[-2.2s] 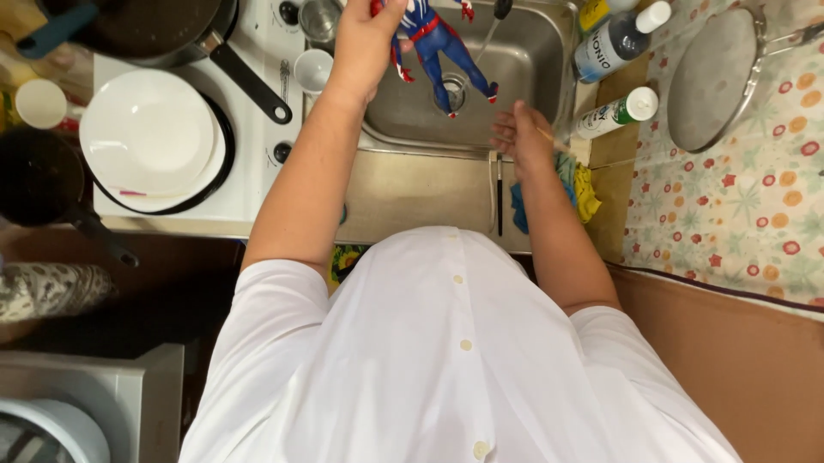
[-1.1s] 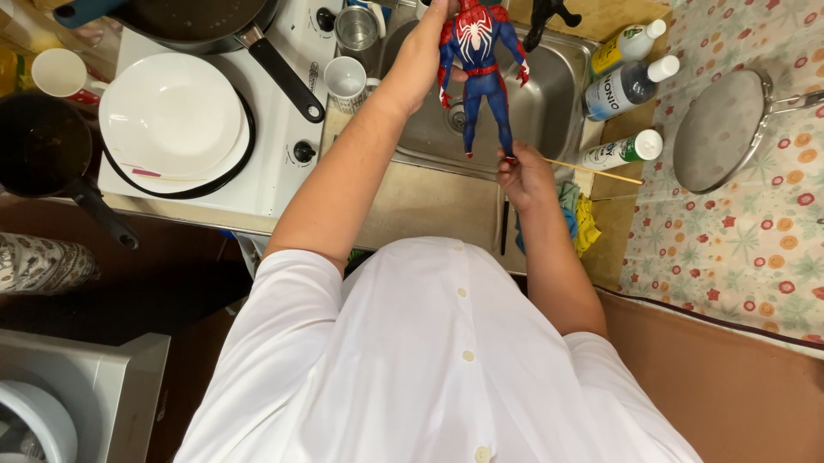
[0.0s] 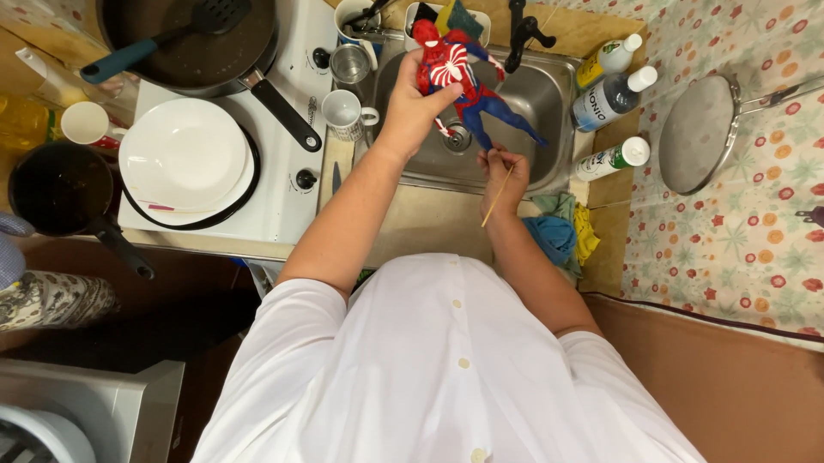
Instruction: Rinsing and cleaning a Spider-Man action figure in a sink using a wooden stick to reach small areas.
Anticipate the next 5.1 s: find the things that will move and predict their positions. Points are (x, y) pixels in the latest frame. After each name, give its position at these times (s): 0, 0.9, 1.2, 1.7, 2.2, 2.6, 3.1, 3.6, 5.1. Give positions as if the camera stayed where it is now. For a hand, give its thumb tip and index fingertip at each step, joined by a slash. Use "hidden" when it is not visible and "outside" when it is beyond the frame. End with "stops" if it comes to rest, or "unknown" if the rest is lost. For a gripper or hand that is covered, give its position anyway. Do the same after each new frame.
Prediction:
Spider-Man action figure: (463, 87) (450, 69) (451, 70) (450, 73) (447, 73) (445, 75) (446, 75) (445, 78) (452, 127)
thin wooden stick: (497, 197) (560, 211) (562, 210) (569, 213) (572, 216) (570, 216) (570, 216) (573, 215) (617, 136)
left hand: (460, 87)/(437, 54) (449, 59)/(441, 8) (449, 54)/(444, 8) (453, 54)/(448, 24) (452, 51)/(444, 33) (448, 50)/(440, 43) (449, 59)/(442, 30) (450, 62)/(442, 23) (467, 111)/(489, 49)
right hand: (493, 150)/(500, 157) (534, 175)/(521, 172) (536, 174)/(523, 172) (536, 170)/(521, 169) (540, 172)/(521, 173) (539, 172)/(520, 173) (538, 173)/(520, 173) (539, 171)/(519, 172) (538, 78)/(538, 79)

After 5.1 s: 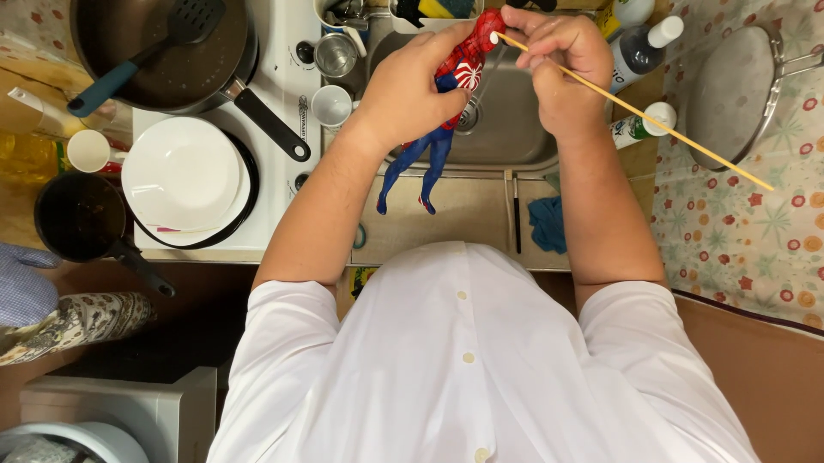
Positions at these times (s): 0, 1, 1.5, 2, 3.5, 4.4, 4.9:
thin wooden stick: (631, 109) (627, 111) (602, 115) (589, 102) (584, 109) stops
left hand: (459, 96)/(477, 23) (459, 94)/(473, 26) (459, 101)/(474, 46) (467, 92)/(484, 54) (473, 87)/(489, 66) stops
right hand: (536, 50)/(535, 52) (528, 48)/(526, 61) (515, 77)/(514, 76) (514, 71)/(518, 70) (518, 86)/(520, 82) stops

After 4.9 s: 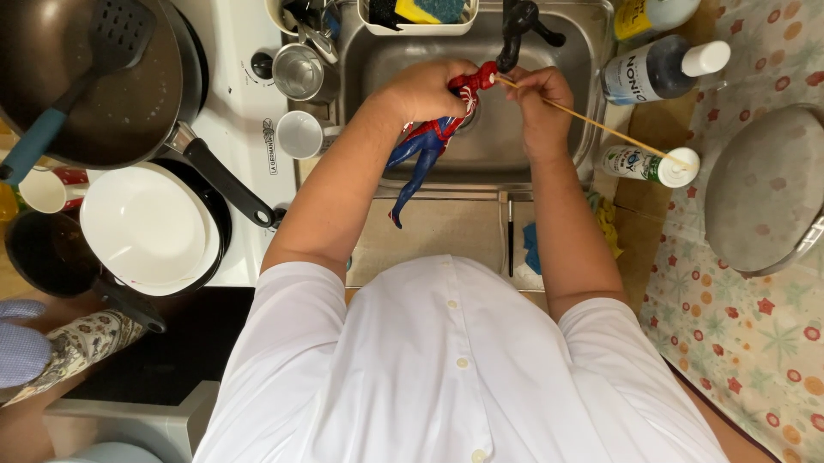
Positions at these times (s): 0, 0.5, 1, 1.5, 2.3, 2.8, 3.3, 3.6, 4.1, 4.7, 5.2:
thin wooden stick: (592, 122) (591, 124) (592, 124) (593, 125) (597, 124) (595, 122) (591, 122) (605, 108) stops

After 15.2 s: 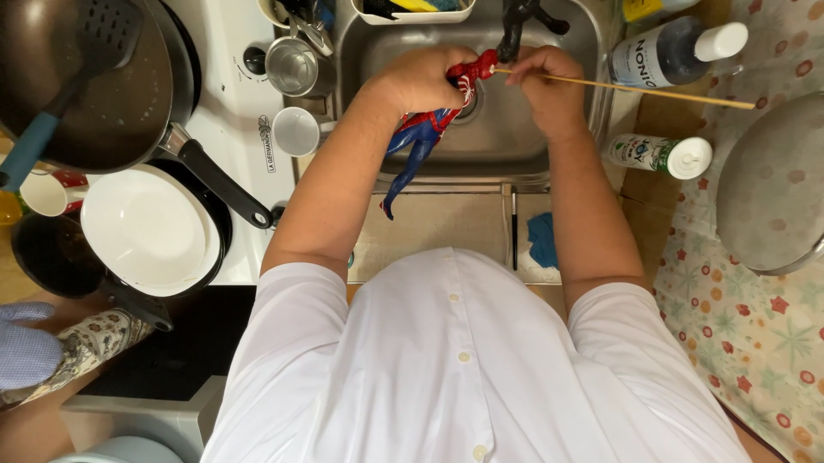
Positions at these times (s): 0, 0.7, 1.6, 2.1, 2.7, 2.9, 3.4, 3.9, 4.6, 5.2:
thin wooden stick: (623, 87) (625, 89) (623, 90) (627, 87) (622, 92) (622, 91) (621, 91) (621, 92) (621, 93) (613, 103)

